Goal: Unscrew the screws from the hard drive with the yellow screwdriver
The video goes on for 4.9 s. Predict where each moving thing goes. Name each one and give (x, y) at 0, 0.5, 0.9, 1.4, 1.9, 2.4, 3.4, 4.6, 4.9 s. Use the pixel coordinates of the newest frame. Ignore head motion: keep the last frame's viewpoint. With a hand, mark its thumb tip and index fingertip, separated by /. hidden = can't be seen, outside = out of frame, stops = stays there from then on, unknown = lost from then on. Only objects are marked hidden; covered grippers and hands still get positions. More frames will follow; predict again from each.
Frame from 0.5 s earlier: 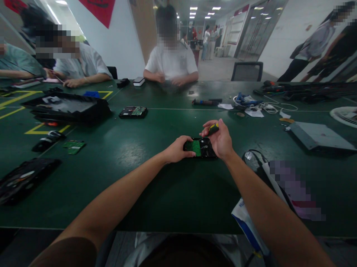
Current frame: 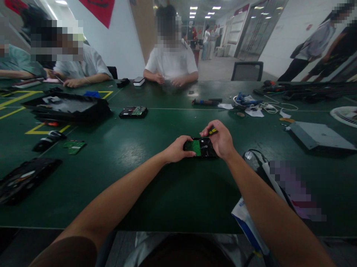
yellow and black screwdriver: (212, 132) (206, 134) (211, 131) (212, 131) (215, 130) (207, 138) (204, 142) stops
right hand: (215, 120)/(209, 128) (208, 125)/(203, 132) (217, 119)/(205, 127) (217, 120)/(210, 127) (220, 119)/(214, 125) (203, 135)/(198, 133) (200, 142)/(199, 141) stops

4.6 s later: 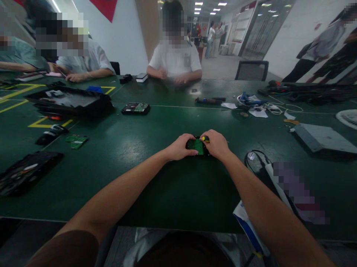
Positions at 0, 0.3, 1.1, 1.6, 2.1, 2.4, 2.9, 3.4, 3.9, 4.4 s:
yellow and black screwdriver: (206, 139) (205, 139) (206, 138) (211, 135) (211, 133) (219, 123) (215, 124) stops
right hand: (204, 139)/(201, 138) (204, 139)/(201, 139) (204, 138)/(201, 139) (207, 134)/(206, 133) (206, 133)/(210, 126) (213, 124)/(217, 115) (212, 126)/(215, 113) (211, 126)/(215, 114) (212, 126)/(216, 112) (212, 126)/(216, 111)

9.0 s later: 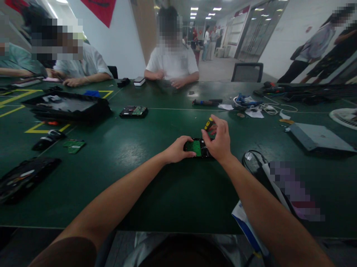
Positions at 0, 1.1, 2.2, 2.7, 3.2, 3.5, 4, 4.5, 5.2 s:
yellow and black screwdriver: (208, 125) (208, 124) (211, 125) (220, 122) (232, 133) (227, 134) (221, 136) (221, 137) (213, 136)
left hand: (195, 155)/(194, 140) (195, 154)/(195, 141) (195, 154)/(195, 141) (196, 155)/(195, 141) (196, 155)/(195, 140) (196, 155)/(195, 140) (196, 155)/(195, 140) (197, 160)/(195, 139) (192, 163)/(195, 136)
right hand: (206, 131)/(212, 114) (206, 132)/(212, 114) (207, 131)/(218, 115) (215, 128)/(228, 112) (231, 126)/(236, 120) (224, 135)/(223, 132) (219, 136)/(217, 135) (219, 136)/(218, 136) (209, 136)/(207, 137)

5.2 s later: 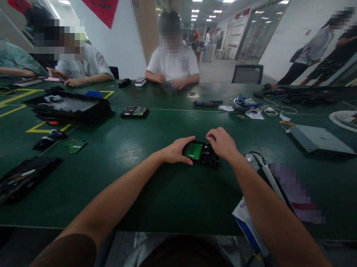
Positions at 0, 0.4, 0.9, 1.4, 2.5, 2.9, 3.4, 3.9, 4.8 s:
yellow and black screwdriver: (213, 136) (211, 137) (209, 138) (207, 138) (212, 138) (216, 129) (208, 130) (184, 122) (181, 120)
left hand: (193, 164)/(196, 137) (194, 162)/(197, 139) (194, 162)/(197, 141) (194, 162)/(196, 141) (195, 160)/(196, 145) (194, 162)/(197, 137) (201, 150)/(198, 131) (186, 130)/(184, 121) (187, 127)/(183, 118)
right hand: (209, 137)/(207, 138) (196, 143)/(195, 145) (198, 141)/(197, 142) (204, 138)/(203, 138) (210, 137)/(206, 134) (215, 131)/(214, 117) (201, 133)/(211, 120) (198, 137)/(198, 131) (192, 148)/(196, 140)

